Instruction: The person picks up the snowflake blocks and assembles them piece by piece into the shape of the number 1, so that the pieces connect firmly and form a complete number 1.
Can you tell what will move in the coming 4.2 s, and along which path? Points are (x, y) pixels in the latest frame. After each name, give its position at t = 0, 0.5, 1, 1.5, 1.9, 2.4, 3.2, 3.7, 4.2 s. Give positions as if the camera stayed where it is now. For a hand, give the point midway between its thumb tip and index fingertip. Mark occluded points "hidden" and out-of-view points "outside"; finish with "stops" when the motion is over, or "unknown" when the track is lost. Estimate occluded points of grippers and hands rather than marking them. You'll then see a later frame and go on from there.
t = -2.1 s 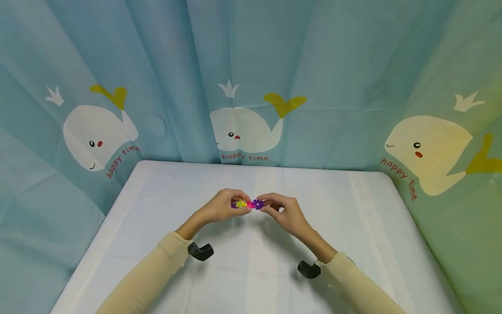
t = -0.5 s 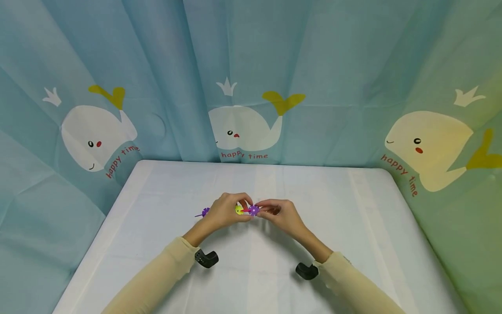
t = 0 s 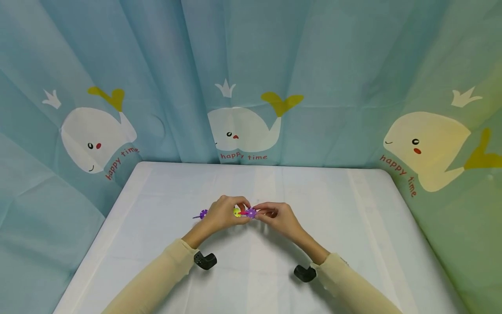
multicolored snowflake block chain: (237, 212) (215, 210) (197, 211) (195, 212) (195, 212) (195, 212) (194, 214) (196, 213) (207, 207)
purple snowflake block: (252, 213) (229, 209) (211, 210) (209, 210) (209, 210) (210, 210) (208, 212) (210, 210) (222, 206)
purple snowflake block: hidden hidden (224, 205) (224, 205) (224, 205) (224, 205) (223, 207) (230, 207) (251, 202)
left hand: (260, 214) (238, 212) (221, 212) (218, 213) (219, 213) (219, 212) (218, 214) (220, 212) (231, 208)
right hand: (265, 213) (276, 213) (282, 211) (257, 205) (240, 203) (233, 205) (233, 208) (239, 207) (261, 203)

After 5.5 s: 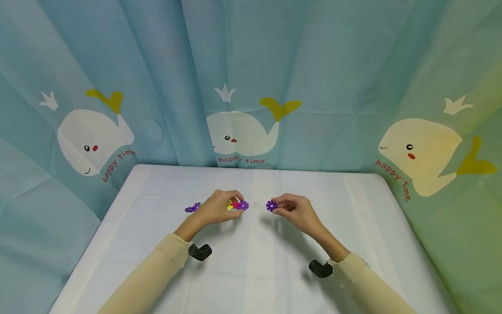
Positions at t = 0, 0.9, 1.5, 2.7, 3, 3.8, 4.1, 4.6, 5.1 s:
multicolored snowflake block chain: (230, 206) (238, 208) (237, 208) (244, 205) (246, 209) (251, 221) (252, 223) (252, 226) (256, 222)
purple snowflake block: (244, 206) (252, 209) (252, 209) (260, 204) (262, 204) (265, 208) (265, 210) (264, 210) (265, 203)
purple snowflake block: (271, 206) (261, 207) (260, 208) (266, 203) (268, 202) (269, 204) (270, 205) (269, 205) (269, 197)
left hand: (253, 208) (261, 212) (262, 212) (269, 207) (269, 207) (267, 218) (266, 218) (266, 219) (268, 215)
right hand: (282, 207) (271, 209) (271, 210) (277, 205) (278, 203) (279, 205) (279, 206) (279, 206) (278, 199)

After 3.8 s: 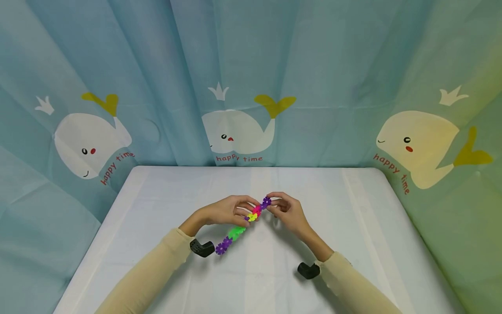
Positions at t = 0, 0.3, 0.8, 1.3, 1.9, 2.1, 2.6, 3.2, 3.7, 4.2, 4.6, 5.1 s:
multicolored snowflake block chain: (249, 219) (250, 221) (250, 223) (254, 219) (256, 221) (256, 221) (260, 218) (261, 214) (263, 211) stops
purple snowflake block: (263, 206) (263, 207) (262, 208) (263, 201) (262, 201) (263, 201) (265, 197) (264, 194) stops
purple snowflake block: (267, 201) (267, 202) (266, 203) (266, 195) (265, 194) (265, 193) (266, 189) (265, 186) stops
left hand: (265, 215) (264, 216) (264, 216) (265, 212) (265, 213) (265, 214) (269, 211) (269, 207) (271, 204) stops
right hand: (277, 203) (277, 203) (277, 203) (276, 196) (275, 195) (274, 195) (275, 191) (275, 187) stops

